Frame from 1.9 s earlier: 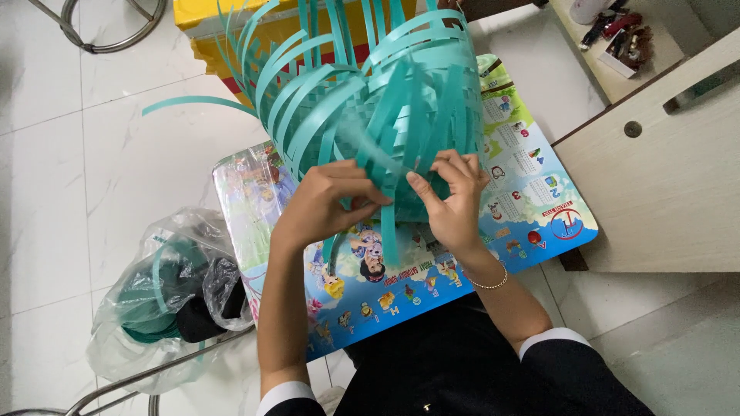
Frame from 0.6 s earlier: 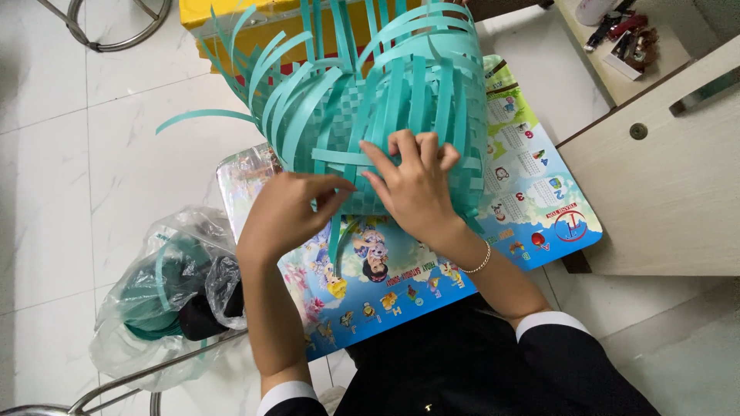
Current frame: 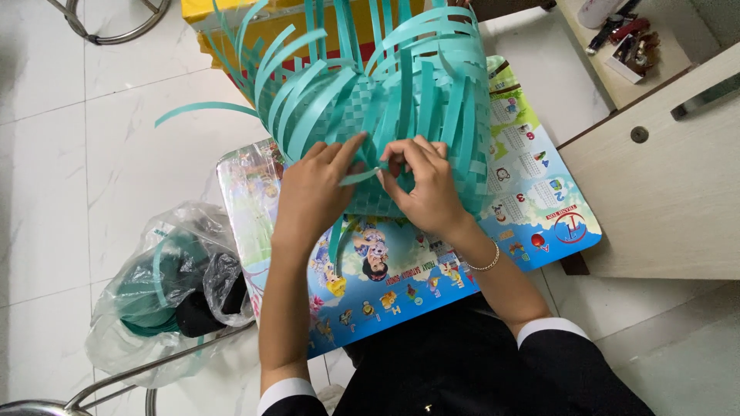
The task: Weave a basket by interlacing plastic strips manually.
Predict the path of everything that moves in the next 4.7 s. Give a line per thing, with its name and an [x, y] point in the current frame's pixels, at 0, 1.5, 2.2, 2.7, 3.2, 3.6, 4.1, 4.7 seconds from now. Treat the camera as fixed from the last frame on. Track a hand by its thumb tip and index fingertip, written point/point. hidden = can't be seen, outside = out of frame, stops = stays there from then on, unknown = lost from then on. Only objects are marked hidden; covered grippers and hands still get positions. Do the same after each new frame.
teal woven plastic basket: [379, 119] [381, 122] [385, 118] [394, 120] stops
left hand: [358, 165]/[365, 137] [366, 170]/[374, 173] [366, 153]/[364, 156] [367, 149]/[373, 149] [365, 151]/[371, 146] [366, 152]/[374, 147] [387, 170]/[374, 157] [389, 172]/[369, 164]
right hand: [380, 167]/[382, 161] [390, 150]/[390, 142] [408, 192]/[429, 151] [446, 195]/[487, 150] [448, 200]/[488, 154] [446, 210]/[486, 165] [450, 214]/[477, 187] [462, 224]/[478, 195]

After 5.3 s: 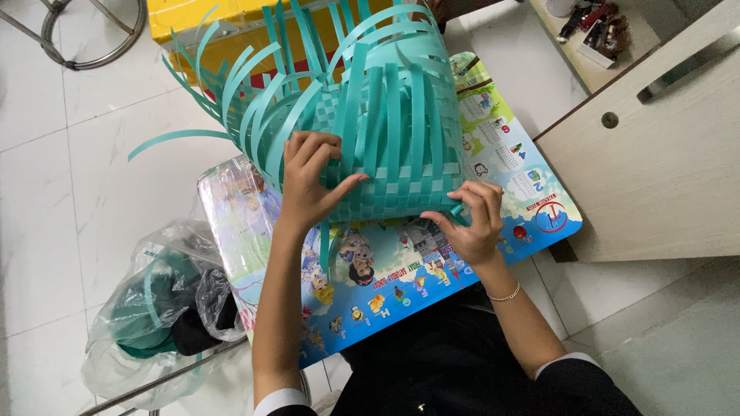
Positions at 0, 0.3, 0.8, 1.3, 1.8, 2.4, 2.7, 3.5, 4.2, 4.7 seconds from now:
left hand: [365, 168]/[344, 161] [366, 169]/[341, 164] [366, 169]/[341, 164] [359, 165]/[338, 165] [357, 166]/[336, 166] [352, 171]/[328, 183] [350, 174]/[322, 190] [352, 176]/[325, 186] [350, 180]/[323, 190] [346, 173]/[324, 184]
right hand: [425, 208]/[453, 192] [427, 211]/[450, 203] [427, 211]/[463, 191] [418, 209]/[459, 165] [419, 210]/[451, 172] [418, 219]/[453, 201] [407, 219]/[425, 191] [442, 189]/[456, 169] [440, 152]/[427, 138] [468, 147]/[462, 142]

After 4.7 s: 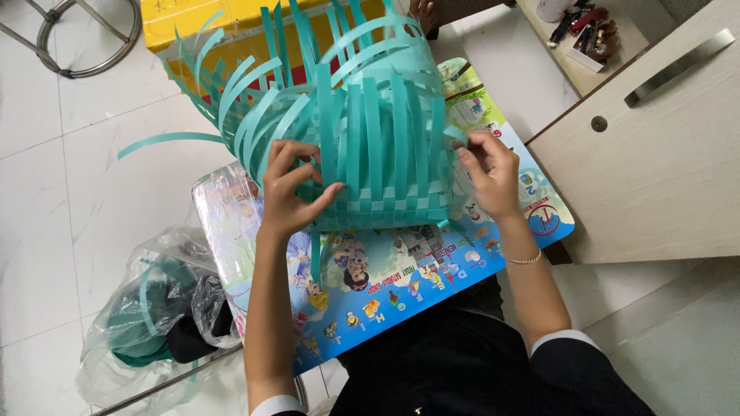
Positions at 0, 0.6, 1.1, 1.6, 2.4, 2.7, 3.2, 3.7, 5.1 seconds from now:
left hand: [341, 176]/[319, 187] [340, 172]/[317, 183] [338, 175]/[318, 184] [362, 184]/[368, 189] [435, 157]/[420, 151] [425, 169]/[434, 162] [415, 167]/[413, 159] [412, 172]/[410, 158] [415, 161]/[426, 161]
right hand: [461, 150]/[455, 144] [463, 175]/[455, 166] [454, 172]/[453, 162] [474, 163]/[471, 154] [497, 169]/[497, 167] [489, 151]/[490, 146] [451, 157]/[446, 144] [431, 154]/[437, 148] [433, 174]/[450, 158]

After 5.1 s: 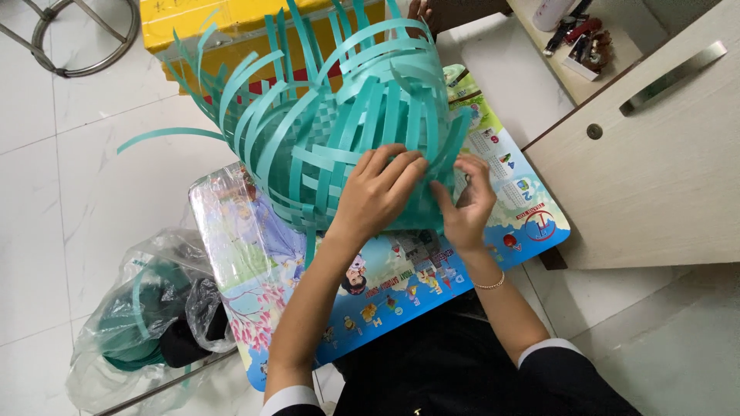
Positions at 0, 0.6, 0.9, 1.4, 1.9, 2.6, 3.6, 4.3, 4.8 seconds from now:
left hand: [416, 163]/[427, 164] [421, 169]/[426, 165] [406, 163]/[424, 155] [383, 194]/[385, 195] [383, 166]/[391, 157] [403, 168]/[398, 144] [388, 165]/[396, 167] [351, 183]/[354, 184] [358, 160]/[367, 147]
right hand: [433, 176]/[451, 161] [432, 182]/[449, 171] [417, 172]/[442, 142] [404, 173]/[430, 130] [411, 174]/[415, 153] [418, 171]/[417, 162] [417, 177]/[443, 156] [365, 168]/[352, 141] [378, 157]/[373, 151]

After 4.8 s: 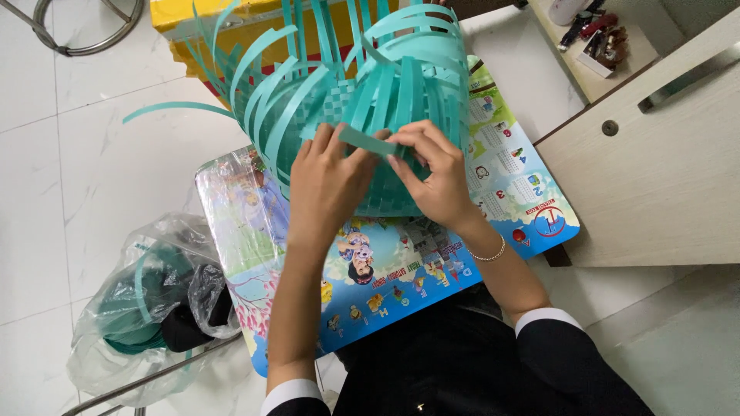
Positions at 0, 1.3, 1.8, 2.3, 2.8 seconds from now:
left hand: [370, 151]/[380, 137] [384, 164]/[382, 161] [378, 149]/[381, 153] [385, 146]/[394, 152] [353, 160]/[351, 175]
right hand: [392, 149]/[387, 142] [408, 154]/[403, 156] [396, 148]/[386, 137] [377, 159]/[389, 136] [384, 143]/[411, 165]

